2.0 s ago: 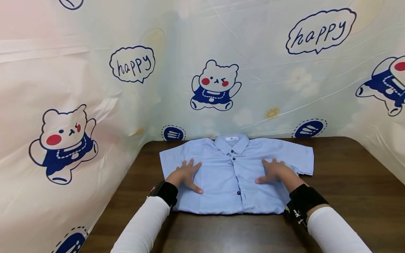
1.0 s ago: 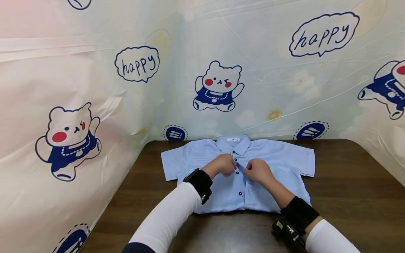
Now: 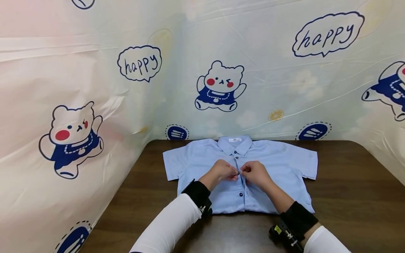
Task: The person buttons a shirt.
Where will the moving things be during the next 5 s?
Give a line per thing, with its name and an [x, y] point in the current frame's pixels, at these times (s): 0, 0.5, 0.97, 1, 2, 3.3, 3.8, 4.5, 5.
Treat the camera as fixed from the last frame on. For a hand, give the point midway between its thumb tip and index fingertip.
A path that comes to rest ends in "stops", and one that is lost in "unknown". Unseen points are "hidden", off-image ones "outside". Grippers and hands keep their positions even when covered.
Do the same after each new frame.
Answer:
left hand: [232, 173] [232, 171] [231, 173] [231, 172] [231, 175] [203, 192] [204, 188] [231, 189] [230, 189]
right hand: [235, 174] [234, 174] [233, 176] [234, 175] [235, 176] [255, 187] [256, 184] [237, 188] [238, 187]

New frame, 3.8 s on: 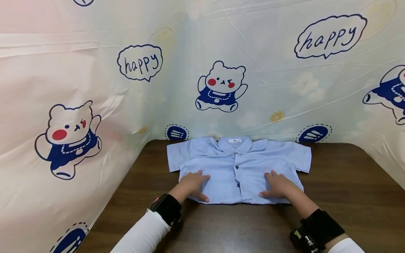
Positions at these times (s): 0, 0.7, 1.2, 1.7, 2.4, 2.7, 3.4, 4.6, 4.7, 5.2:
left hand: [204, 190] [231, 190] [231, 191] [233, 188] [233, 188] [233, 188] [234, 183] [231, 189] [231, 190] [209, 198]
right hand: [257, 186] [237, 190] [239, 189] [236, 185] [236, 185] [236, 188] [236, 189] [235, 191] [235, 192] [256, 198]

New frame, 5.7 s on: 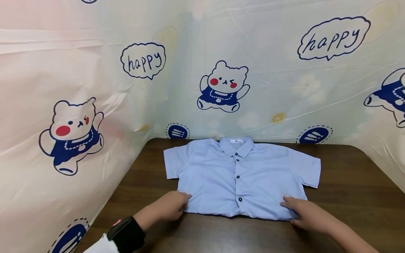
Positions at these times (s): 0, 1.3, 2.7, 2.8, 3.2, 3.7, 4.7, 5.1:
light blue short-sleeved shirt: [239, 179] [243, 186] [240, 180] [240, 180] [238, 187] stops
left hand: [178, 211] [168, 162] [204, 170] [205, 173] [199, 193] [201, 187] [225, 157] [230, 160]
right hand: [279, 215] [307, 165] [257, 166] [256, 168] [255, 187] [256, 188] [237, 161] [234, 158]

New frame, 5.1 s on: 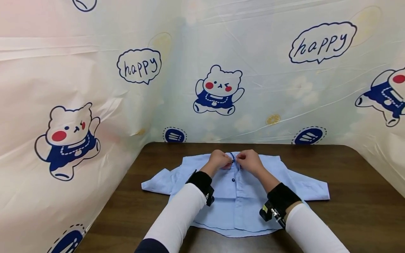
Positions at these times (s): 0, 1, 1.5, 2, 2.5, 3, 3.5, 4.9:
light blue short-sleeved shirt: [235, 192] [235, 193] [235, 192] [236, 193] [235, 193] [234, 193] [233, 182] [233, 181]
left hand: [226, 162] [227, 160] [227, 160] [228, 162] [224, 167] [218, 195] [218, 184] [226, 170]
right hand: [230, 160] [229, 162] [229, 162] [231, 162] [233, 167] [235, 192] [232, 183] [230, 169]

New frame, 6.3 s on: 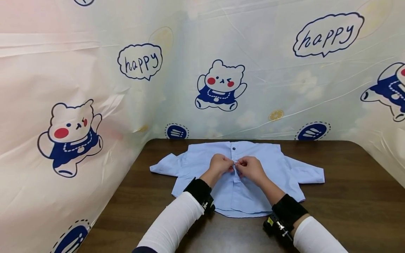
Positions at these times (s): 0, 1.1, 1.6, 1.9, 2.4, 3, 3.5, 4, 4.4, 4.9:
light blue short-sleeved shirt: [236, 179] [236, 179] [236, 179] [237, 179] [238, 173] [238, 174] [237, 174] [237, 174] [238, 161] [238, 168]
left hand: [228, 164] [214, 168] [207, 176] [204, 175] [199, 155] [202, 144] [206, 142] [196, 146] [193, 131] [184, 165]
right hand: [231, 167] [245, 167] [250, 173] [253, 173] [257, 157] [264, 151] [262, 149] [268, 147] [278, 136] [295, 166]

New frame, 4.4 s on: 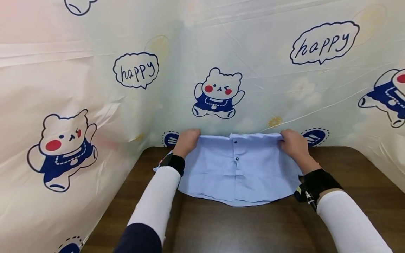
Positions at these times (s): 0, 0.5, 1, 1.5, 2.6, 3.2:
light blue short-sleeved shirt: [237, 169] [237, 176] [237, 189] stops
left hand: [191, 138] [182, 175] [175, 229] [177, 216] [194, 177] unknown
right hand: [277, 142] [295, 174] [299, 229] [294, 222] [269, 176] unknown

